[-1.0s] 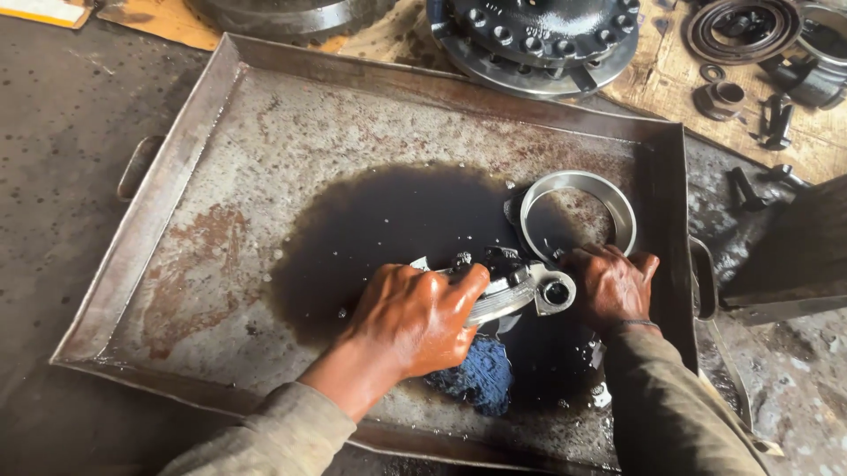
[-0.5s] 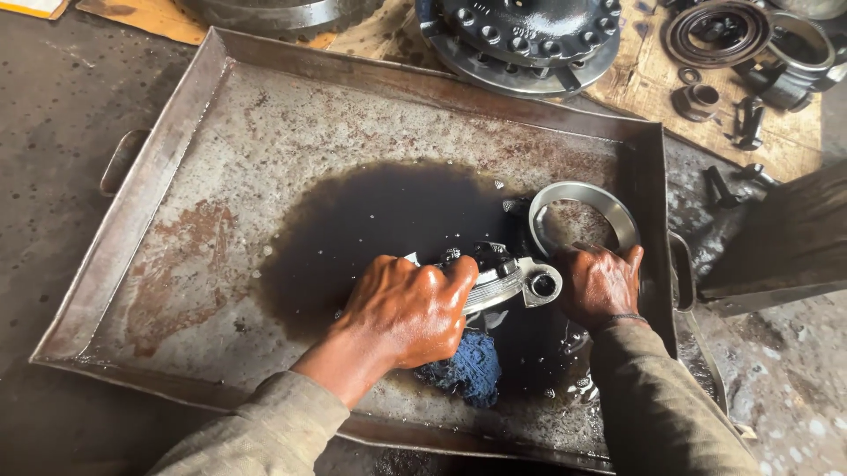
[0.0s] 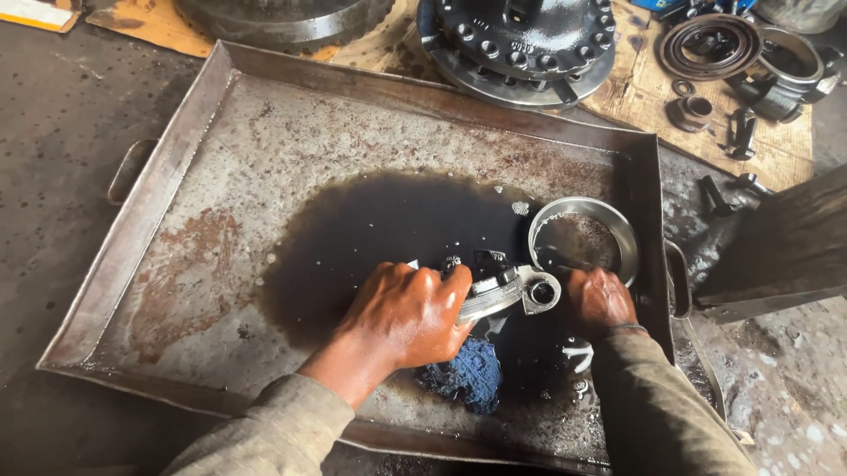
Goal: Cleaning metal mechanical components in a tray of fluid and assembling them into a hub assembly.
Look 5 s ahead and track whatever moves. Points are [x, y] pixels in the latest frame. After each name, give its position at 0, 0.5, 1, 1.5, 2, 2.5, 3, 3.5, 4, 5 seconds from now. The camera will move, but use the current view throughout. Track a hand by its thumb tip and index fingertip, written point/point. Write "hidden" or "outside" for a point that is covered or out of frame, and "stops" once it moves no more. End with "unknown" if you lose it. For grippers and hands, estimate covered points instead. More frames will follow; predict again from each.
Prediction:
smooth steel bearing race ring: [582, 247] [603, 250] [626, 290] [646, 267] [554, 301] [526, 306] [491, 276] [493, 298] [435, 353] [414, 371]
threaded notched adjuster ring: [471, 291] [471, 292] [464, 293] [440, 275] [443, 280] [463, 304] [444, 288] [408, 270] [395, 233] [402, 339]
left hand: [467, 320]/[451, 292] [466, 314]/[449, 302] [451, 323]/[459, 305] [467, 255]/[437, 288] [453, 201]/[487, 259] [498, 249]/[476, 313] [503, 297]/[501, 300] [460, 293]/[444, 299] [410, 261]/[394, 268] [453, 318]/[411, 368]
right hand: [566, 288]/[568, 280] [577, 285]/[597, 274] [655, 269]/[650, 271] [677, 256]/[677, 258] [595, 258]/[578, 242] [525, 297]/[536, 300] [491, 354]/[514, 281] [488, 318]/[502, 296] [483, 395]/[468, 343] [459, 372]/[470, 322]

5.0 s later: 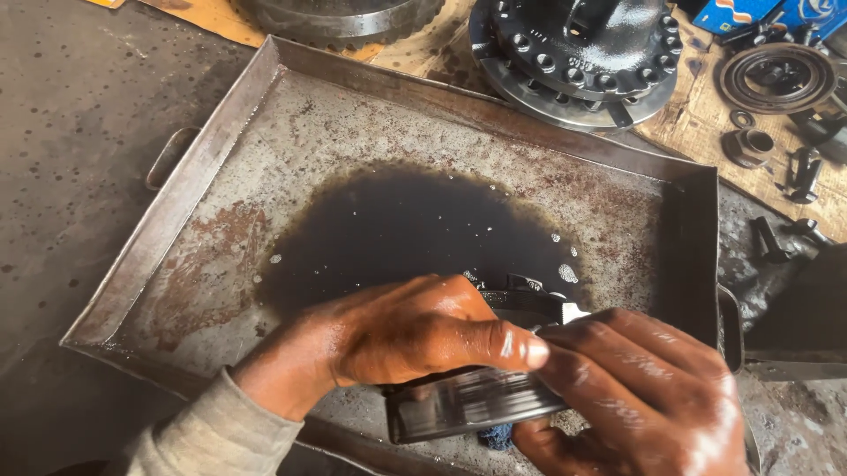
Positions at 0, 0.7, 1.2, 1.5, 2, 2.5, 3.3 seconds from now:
smooth steel bearing race ring: [474, 401] [508, 364] [552, 337] [526, 316] [515, 282] [516, 304] [523, 309]
threaded notched adjuster ring: [463, 364] [496, 332] [523, 291] [505, 287] [511, 260] [515, 270] [522, 277]
left hand: [529, 351]/[467, 394] [549, 387]/[536, 385] [538, 380]/[542, 330] [488, 306]/[512, 280] [465, 286]/[465, 238] [454, 320]/[460, 272] [465, 307]/[474, 268]
right hand: [520, 407]/[540, 354] [530, 344]/[596, 277] [580, 317]/[568, 220] [581, 295]/[554, 262] [566, 288]/[556, 246] [543, 319]/[558, 263] [544, 340]/[555, 239]

